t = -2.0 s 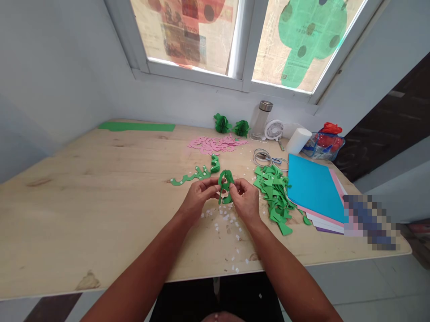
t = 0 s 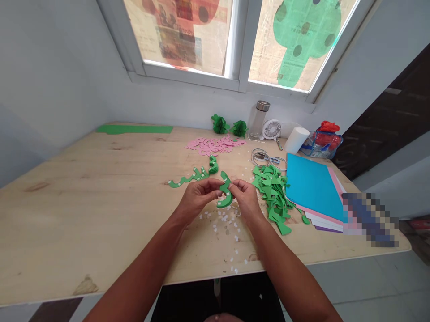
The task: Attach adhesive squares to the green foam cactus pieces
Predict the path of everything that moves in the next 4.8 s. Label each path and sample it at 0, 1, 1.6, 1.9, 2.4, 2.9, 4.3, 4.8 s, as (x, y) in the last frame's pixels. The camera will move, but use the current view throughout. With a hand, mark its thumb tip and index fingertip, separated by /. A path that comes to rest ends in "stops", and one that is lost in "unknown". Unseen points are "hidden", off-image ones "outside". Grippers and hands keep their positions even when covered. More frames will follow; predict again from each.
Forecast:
green foam cactus piece: (226, 190) (223, 191) (220, 190) (217, 186) (216, 182) stops
left hand: (225, 194)/(224, 185) (220, 195)/(218, 187) (217, 195)/(214, 188) (214, 192)/(211, 184) (215, 190)/(210, 183) (215, 191)/(210, 184) (217, 195)/(213, 188) (214, 192)/(211, 186)
right hand: (228, 185)/(227, 190) (225, 187)/(224, 189) (225, 190)/(229, 188) (225, 193)/(224, 190) (223, 193)/(221, 191) (225, 193)/(222, 193) stops

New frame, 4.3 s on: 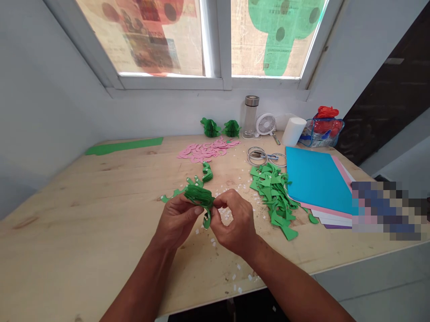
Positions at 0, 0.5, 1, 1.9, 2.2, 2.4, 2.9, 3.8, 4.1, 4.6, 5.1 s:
green foam cactus piece: (202, 199) (200, 196) (195, 193) (201, 191) (201, 191) (201, 191) (204, 191) (209, 191) stops
left hand: (204, 211)/(199, 203) (201, 208)/(197, 201) (195, 203)/(190, 197) (200, 201)/(194, 196) (201, 202)/(195, 195) (202, 202)/(196, 195) (204, 201)/(199, 194) (209, 198)/(206, 192) (205, 196)/(205, 188) (207, 197)/(206, 190) (208, 199)/(207, 191)
right hand: (217, 211)/(214, 212) (213, 210)/(213, 212) (209, 213)/(208, 219) (214, 206)/(213, 211) (216, 204)/(215, 210) (216, 203)/(216, 210) (216, 201)/(218, 203) (214, 197)/(215, 200) stops

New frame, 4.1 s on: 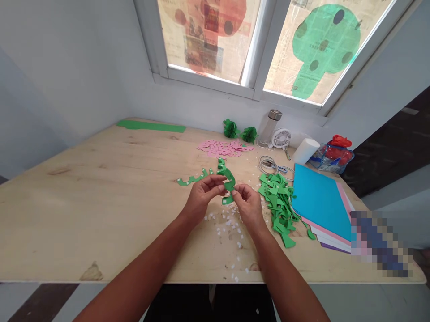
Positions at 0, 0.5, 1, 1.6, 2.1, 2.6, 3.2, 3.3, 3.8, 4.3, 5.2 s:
left hand: (227, 187)/(226, 181) (228, 188)/(226, 183) (229, 190)/(228, 184) (231, 192)/(229, 187) (230, 190)/(227, 189) (229, 188)/(226, 187) (230, 189)/(225, 186) (230, 188)/(226, 186) (237, 199)/(235, 192) (232, 194)/(231, 189) (230, 193)/(230, 190)
right hand: (232, 191)/(231, 193) (231, 191)/(231, 193) (232, 190)/(232, 193) (230, 192)/(232, 196) (229, 193)/(231, 197) (229, 193)/(231, 198) (230, 193)/(230, 198) (230, 193)/(231, 198) (238, 188)/(238, 193) (240, 186)/(238, 187) (234, 192)/(231, 193)

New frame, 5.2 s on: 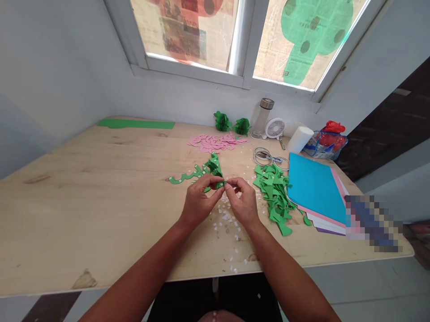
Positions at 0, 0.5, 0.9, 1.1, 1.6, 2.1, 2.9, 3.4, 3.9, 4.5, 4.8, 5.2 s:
right hand: (227, 186)/(224, 187) (229, 186)/(226, 187) (228, 187)/(226, 186) (229, 187)/(226, 183) (232, 187)/(226, 183) (229, 188)/(224, 187) (226, 187)/(224, 187) (228, 187)/(225, 188) (229, 187)/(224, 188) (231, 184)/(229, 188) (240, 177)/(238, 178) (230, 179)/(224, 183)

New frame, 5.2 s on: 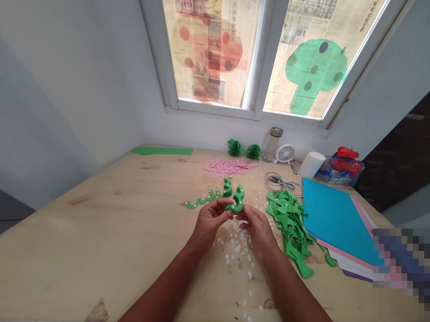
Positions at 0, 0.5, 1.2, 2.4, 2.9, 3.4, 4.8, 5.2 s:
green foam cactus piece: (238, 200) (244, 201) (243, 200) (244, 203) (243, 201) (241, 208) (239, 209) (237, 211)
left hand: (236, 213)/(234, 206) (239, 218)/(238, 207) (236, 212)/(235, 209) (243, 224)/(242, 213) (239, 215)/(237, 217) (235, 212)/(236, 203) (240, 218)/(237, 207) (239, 215)/(236, 214)
right hand: (245, 207)/(239, 211) (244, 212)/(244, 212) (241, 212)/(241, 213) (244, 211)/(242, 213) (240, 213)/(241, 218) (238, 215)/(234, 216) (239, 219)/(241, 228) (238, 220)/(237, 223)

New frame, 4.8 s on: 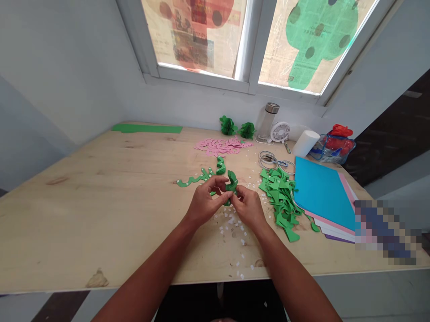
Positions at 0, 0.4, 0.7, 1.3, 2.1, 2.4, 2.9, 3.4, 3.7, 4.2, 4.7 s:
green foam cactus piece: (231, 185) (229, 187) (227, 187) (225, 188) (229, 196) (230, 198) (231, 202) (235, 199) (233, 194) (233, 185) (238, 180)
left hand: (232, 193)/(229, 183) (231, 191)/(228, 190) (229, 189)/(224, 188) (227, 187)/(223, 190) (231, 192)/(227, 196) (232, 194)/(227, 197) (235, 196)/(231, 200) (237, 200)/(235, 194) (235, 196)/(232, 189) (229, 187)/(229, 180) (233, 192)/(233, 191)
right hand: (231, 194)/(233, 202) (230, 195)/(229, 199) (228, 195)/(226, 197) (228, 198)/(228, 201) (230, 190)/(227, 191) (231, 190)/(229, 192) (233, 188)/(232, 191) (236, 186)/(237, 189) (237, 183)/(236, 189) (233, 187)/(234, 191) (237, 184)/(238, 188)

